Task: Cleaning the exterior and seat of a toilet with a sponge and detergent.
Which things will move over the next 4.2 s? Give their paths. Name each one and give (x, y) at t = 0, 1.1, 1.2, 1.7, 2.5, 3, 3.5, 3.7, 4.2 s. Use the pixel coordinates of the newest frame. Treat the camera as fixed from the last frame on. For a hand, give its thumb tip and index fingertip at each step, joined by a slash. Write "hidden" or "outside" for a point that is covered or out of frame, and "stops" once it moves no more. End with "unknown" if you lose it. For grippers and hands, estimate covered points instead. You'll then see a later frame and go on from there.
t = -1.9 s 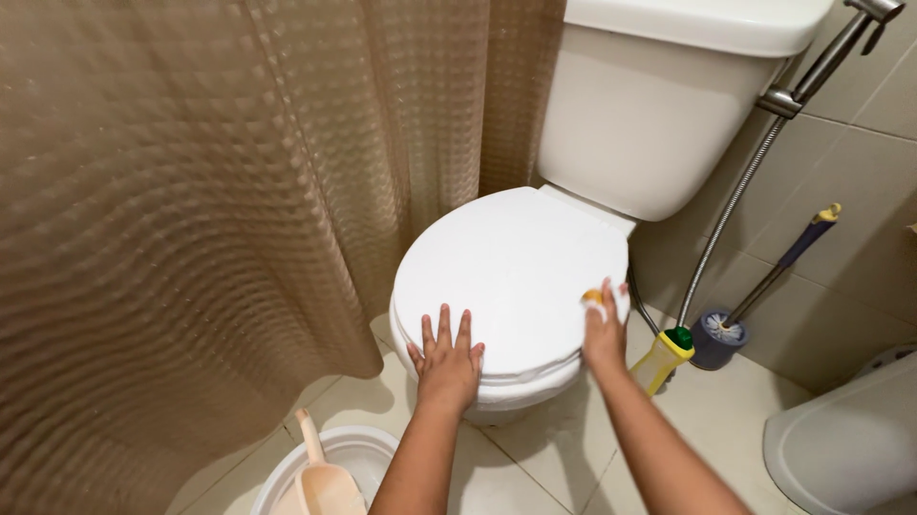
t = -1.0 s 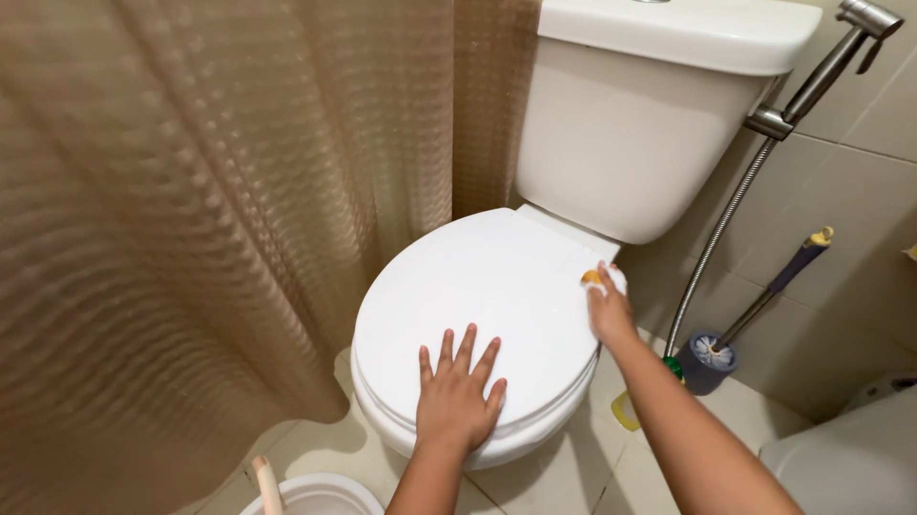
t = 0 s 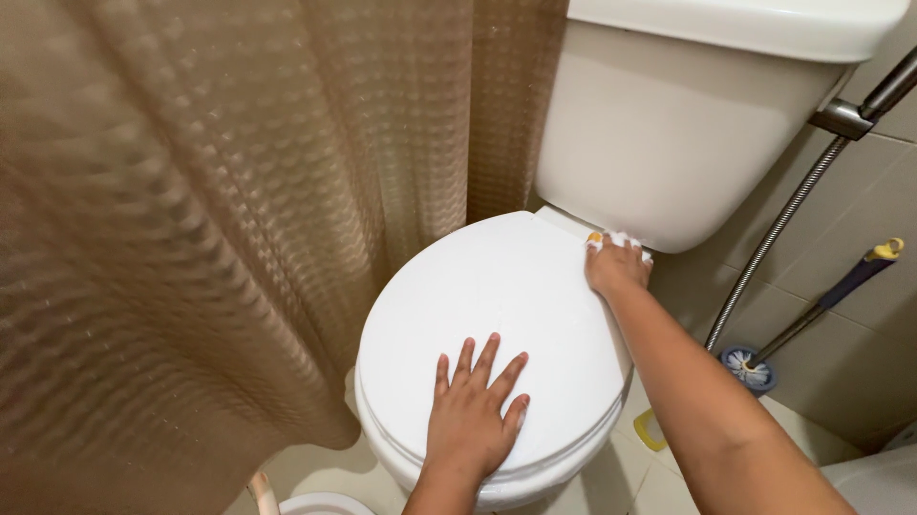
soapy orange sponge: (603, 240) (533, 210) (535, 212) (541, 215) (524, 203) (517, 207) (558, 227) (514, 219) (514, 205)
left hand: (525, 396)/(522, 356) (449, 350)/(432, 310) (449, 348)/(433, 309) (452, 343)/(434, 307) (454, 333)/(440, 298) (452, 330)/(439, 297) (456, 314)/(444, 283) (456, 314)/(440, 283) (456, 321)/(438, 288)
right hand: (590, 246)/(608, 233) (528, 218)/(533, 209) (534, 221)/(538, 208) (536, 228)/(539, 213) (513, 216)/(517, 211) (502, 222)/(512, 205) (542, 246)/(549, 230) (501, 236)/(514, 217) (496, 221)/(508, 206)

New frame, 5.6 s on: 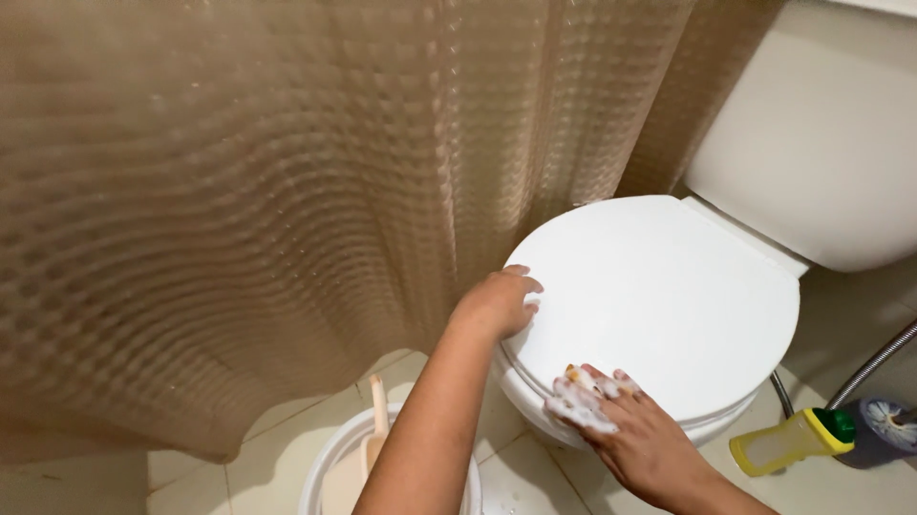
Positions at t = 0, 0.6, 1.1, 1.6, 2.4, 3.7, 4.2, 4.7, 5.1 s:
soapy orange sponge: (577, 386) (548, 363) (472, 314) (558, 414) (664, 400) (760, 379) (761, 410) (761, 411) (814, 353)
left hand: (533, 308)/(540, 290) (567, 309)/(571, 286) (561, 279)/(565, 255) (581, 289)/(584, 262) (596, 347)/(580, 307) (623, 367)/(610, 320) (625, 368)/(609, 318) (625, 362)/(607, 316) (625, 360)/(595, 311)
right hand: (588, 427)/(552, 398) (510, 403)/(505, 378) (502, 393)/(489, 358) (556, 456)/(540, 410) (654, 429)/(652, 395) (740, 387)/(773, 363) (732, 408)/(779, 398) (726, 406)/(757, 399) (786, 345)/(775, 342)

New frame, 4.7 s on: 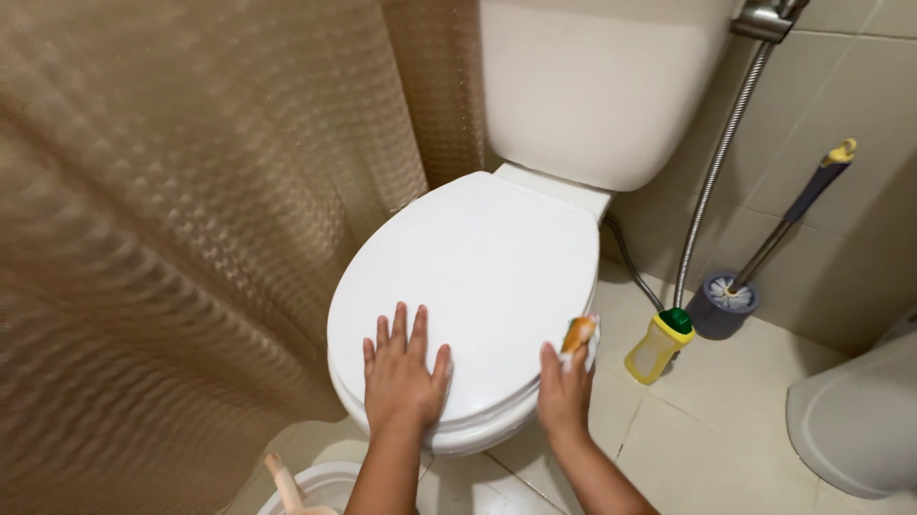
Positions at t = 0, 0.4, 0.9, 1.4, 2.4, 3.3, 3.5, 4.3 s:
soapy orange sponge: (579, 336) (607, 265) (604, 257) (567, 286) (528, 348) (392, 423) (360, 384) (331, 383)
left hand: (445, 349)/(419, 308) (443, 347)/(406, 309) (443, 346)/(406, 308) (444, 345)/(409, 306) (446, 344)/(416, 304) (479, 328)/(434, 285) (489, 327)/(434, 278) (457, 319)/(422, 278)
right hand: (550, 346)/(576, 326) (584, 268)/(581, 266) (574, 270)/(590, 260) (539, 300)/(574, 262) (508, 365)/(520, 331) (435, 442)/(418, 404) (440, 470)/(427, 417) (329, 436)/(310, 393)

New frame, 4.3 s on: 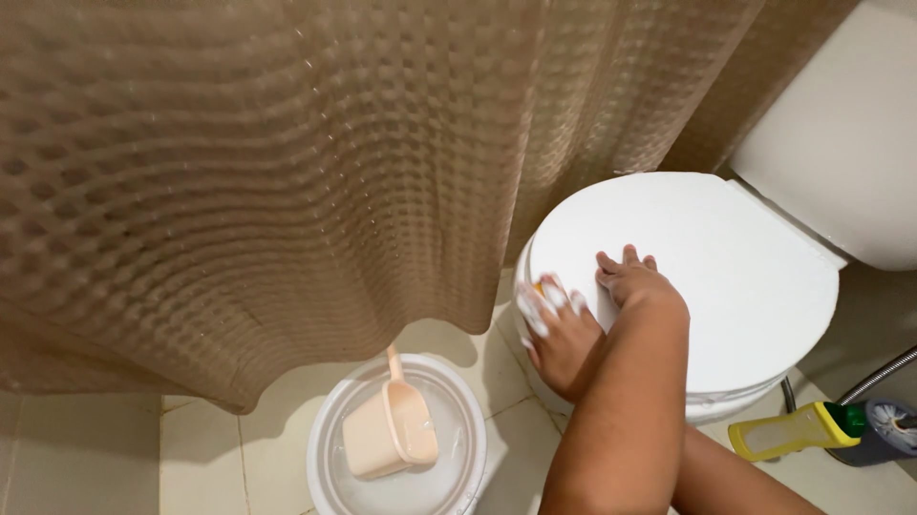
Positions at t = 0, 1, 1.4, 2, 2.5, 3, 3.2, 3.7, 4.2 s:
soapy orange sponge: (545, 295) (692, 383) (783, 329) (815, 305) (775, 312) (686, 305) (776, 278) (679, 277) (713, 229)
left hand: (668, 305)/(646, 253) (664, 311)/(651, 259) (670, 302)/(655, 261) (669, 301)/(657, 263) (672, 302)/(659, 266) (657, 298)/(647, 262) (654, 294)/(639, 257) (649, 288)/(639, 255) (662, 291)/(641, 251)
right hand: (522, 335)/(522, 294) (677, 435)/(676, 408) (751, 339)/(775, 325) (787, 313)/(803, 298) (757, 329)/(762, 316) (671, 341)/(674, 303) (757, 291)/(749, 276) (667, 306)/(664, 269) (687, 247)/(693, 224)

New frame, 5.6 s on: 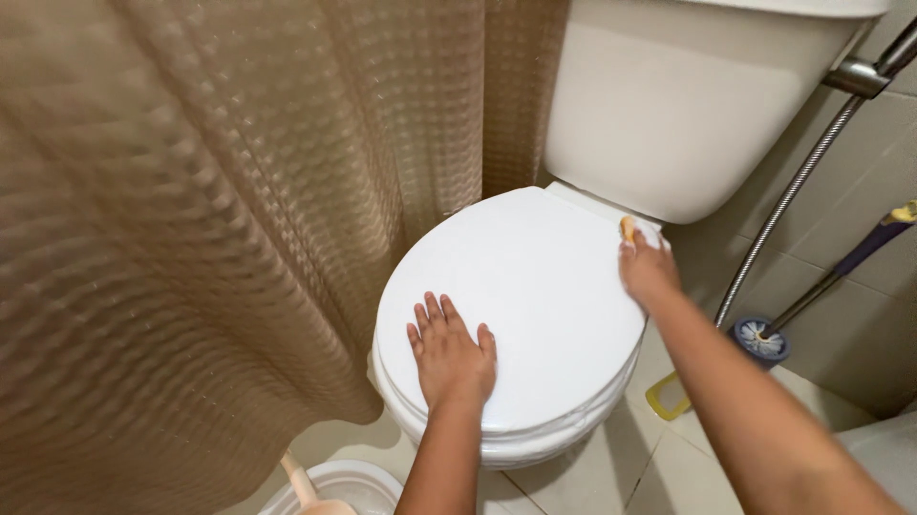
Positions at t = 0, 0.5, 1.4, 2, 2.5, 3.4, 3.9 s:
soapy orange sponge: (636, 232) (629, 250) (565, 265) (519, 264) (612, 242) (621, 242) (467, 289)
left hand: (483, 326)/(439, 297) (485, 328)/(443, 299) (500, 340)/(474, 301) (477, 333)/(443, 303) (478, 340)/(445, 303) (476, 336)/(433, 305) (462, 330)/(432, 304)
right hand: (625, 242)/(637, 230) (613, 267)/(620, 254) (556, 289)/(558, 280) (513, 285)/(512, 273) (590, 254)/(593, 234) (595, 255)/(598, 234) (461, 317)/(446, 292)

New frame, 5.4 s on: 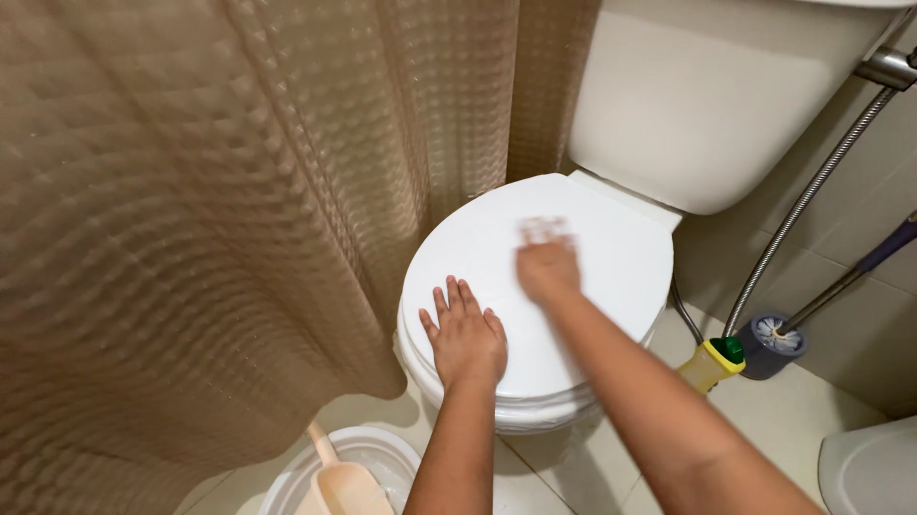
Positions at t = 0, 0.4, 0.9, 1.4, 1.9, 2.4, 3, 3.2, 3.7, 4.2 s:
soapy orange sponge: (542, 230) (509, 230) (600, 218) (536, 226) (583, 264) (628, 248) (525, 336) (600, 285) (609, 304) (608, 302)
right hand: (521, 248)/(523, 225) (499, 252)/(490, 236) (578, 232)/(584, 213) (529, 249)/(521, 231) (564, 289)/(563, 260) (610, 263)/(606, 239) (514, 375)/(508, 339) (584, 307)/(578, 277) (583, 324)/(589, 289) (584, 320)/(583, 290)

